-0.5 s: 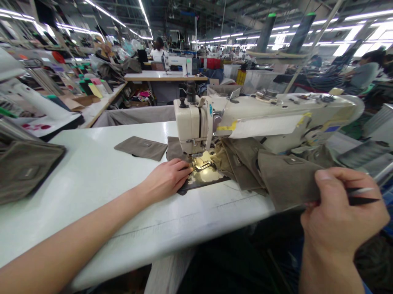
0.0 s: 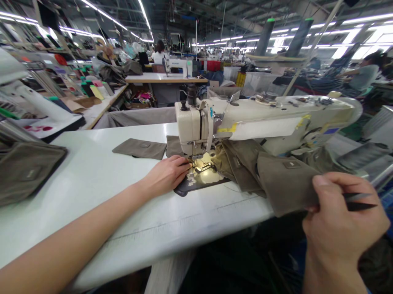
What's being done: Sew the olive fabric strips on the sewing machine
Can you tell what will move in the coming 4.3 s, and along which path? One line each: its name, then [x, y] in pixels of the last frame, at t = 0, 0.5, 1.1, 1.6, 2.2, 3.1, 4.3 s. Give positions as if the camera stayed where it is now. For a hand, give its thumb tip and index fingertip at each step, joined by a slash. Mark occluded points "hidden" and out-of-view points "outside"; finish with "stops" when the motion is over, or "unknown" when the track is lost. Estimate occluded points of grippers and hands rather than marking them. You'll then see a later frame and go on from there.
olive fabric piece with label: [175, 155] [174, 153] [138, 165] stops
olive fabric piece with label: [287, 183] [261, 219] outside [187, 219] [187, 207] [186, 204] [186, 193]
small dark thread snips: [357, 202] hidden hidden [242, 224] hidden hidden hidden
left hand: [188, 171]/[193, 169] [185, 170]/[191, 166] [193, 233]/[207, 208] [181, 178]/[182, 180] [190, 167]/[185, 171] [187, 166]/[185, 168] [192, 237]/[204, 223]

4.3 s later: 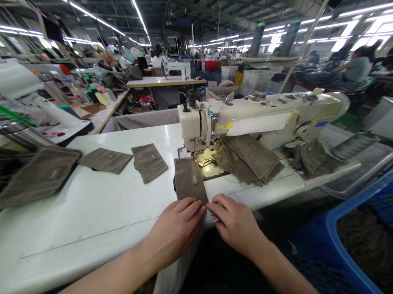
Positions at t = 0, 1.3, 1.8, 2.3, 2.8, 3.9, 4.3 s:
olive fabric piece with label: [190, 183] [183, 163] [181, 157] [179, 152] [179, 151] [168, 152] [168, 152]
olive fabric piece with label: [254, 158] [252, 156] [253, 156] [267, 169] [245, 205] [211, 206] [217, 200]
small dark thread snips: hidden hidden [285, 163] [287, 175] [290, 195] [266, 189] [259, 194]
left hand: [197, 221]/[207, 210] [195, 185]/[200, 181] [193, 174]/[196, 172] [192, 168]/[195, 166] [190, 170]/[195, 163] [194, 198]/[192, 196] [190, 175]/[191, 174]
right hand: [220, 217]/[208, 210] [269, 161]/[276, 156] [274, 155]/[275, 156] [294, 164]/[292, 161] [258, 180]/[256, 177] [242, 184]/[246, 187] [241, 187]/[244, 192]

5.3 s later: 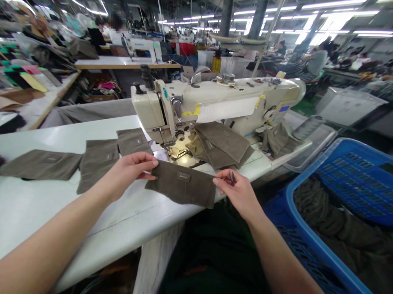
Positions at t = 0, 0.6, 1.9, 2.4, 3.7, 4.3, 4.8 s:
olive fabric piece with label: [98, 163] [98, 163] [98, 163] [98, 163] [98, 163] [98, 163] [51, 129]
olive fabric piece with label: [134, 144] [134, 144] [134, 144] [134, 144] [127, 143] [107, 169] [60, 117]
olive fabric piece with label: [182, 185] [175, 209] [173, 210] [175, 210] [183, 197] stops
small dark thread snips: [232, 177] hidden [206, 197] [217, 190] [211, 183] stops
left hand: [161, 164]/[155, 166] [189, 192]/[191, 191] [193, 195]/[194, 199] [191, 192]/[192, 195] [122, 147]/[128, 152] [104, 199]/[106, 197] outside
right hand: [214, 179]/[215, 181] [206, 194]/[204, 194] [200, 198]/[203, 202] [199, 193]/[203, 195] [203, 184]/[206, 182] stops

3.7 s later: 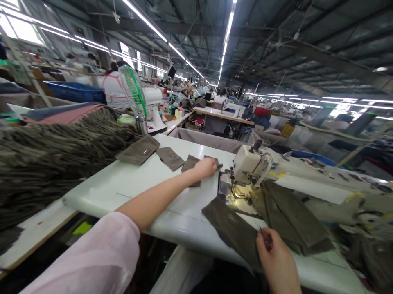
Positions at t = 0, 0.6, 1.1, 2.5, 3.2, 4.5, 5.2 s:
olive fabric piece with label: [191, 167] [191, 167] [192, 141] hidden hidden hidden hidden
olive fabric piece with label: [212, 163] [195, 173] [197, 137] [143, 149] stops
olive fabric piece with label: [233, 231] [233, 232] [234, 232] hidden [235, 233] [223, 214] [223, 213]
small dark thread snips: [266, 239] [266, 241] [265, 240] hidden [278, 250] [242, 248] [242, 248]
left hand: [213, 166]/[213, 170] [190, 190]/[190, 190] [182, 124]/[183, 122] [141, 147]/[146, 146] [235, 221]/[246, 223] [230, 186]/[227, 188] [230, 185]/[227, 187]

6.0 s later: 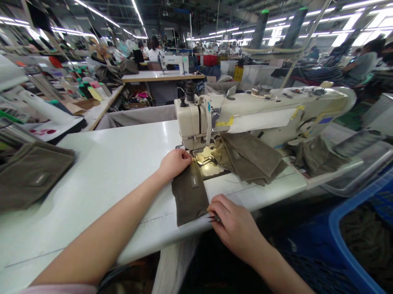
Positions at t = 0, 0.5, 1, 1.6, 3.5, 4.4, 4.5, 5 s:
olive fabric piece with label: [190, 193] [191, 194] [189, 182] [187, 173] [180, 155] [177, 152] [175, 152] [140, 161]
olive fabric piece with label: [255, 154] [255, 154] [255, 154] [254, 150] [258, 185] [238, 210] [232, 210] [218, 219]
small dark thread snips: [215, 217] [215, 219] [229, 213] [274, 169] [331, 188] [291, 201] [286, 205] [272, 213]
left hand: [190, 159]/[188, 163] [194, 184]/[195, 179] [200, 220]/[208, 209] [200, 207]/[205, 198] [192, 167]/[194, 167] [191, 165]/[194, 161] [187, 165]/[191, 161] [213, 212]/[219, 212]
right hand: [215, 217]/[210, 218] [217, 219]/[210, 217] [227, 206]/[217, 202] [266, 162]/[262, 163] [285, 177]/[291, 159] [262, 188]/[255, 192] [254, 193]/[246, 195] [237, 206]/[234, 186]

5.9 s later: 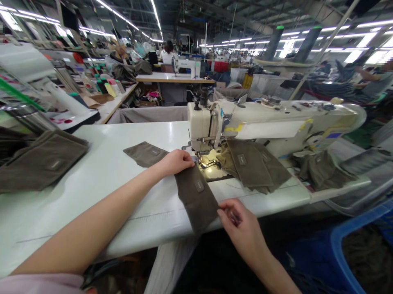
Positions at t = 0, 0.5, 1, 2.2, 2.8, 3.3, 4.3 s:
olive fabric piece with label: [197, 197] [195, 197] [193, 194] [193, 181] [192, 176] [191, 168] [187, 155]
olive fabric piece with label: [252, 164] [252, 164] [252, 164] [252, 164] [252, 164] [251, 163] [306, 200]
small dark thread snips: [234, 217] [226, 225] [220, 222] [217, 226] [214, 213] [248, 192] hidden
left hand: [194, 165]/[190, 168] [195, 162]/[191, 166] [194, 160]/[190, 164] [202, 220]/[206, 217] [201, 213]/[206, 207] [201, 197]/[205, 194] [196, 173]/[200, 173]
right hand: [220, 210]/[219, 211] [220, 219]/[213, 220] [220, 219]/[212, 219] [219, 225]/[207, 217] [215, 213]/[206, 207] [245, 186]/[243, 177] [354, 194]/[333, 190]

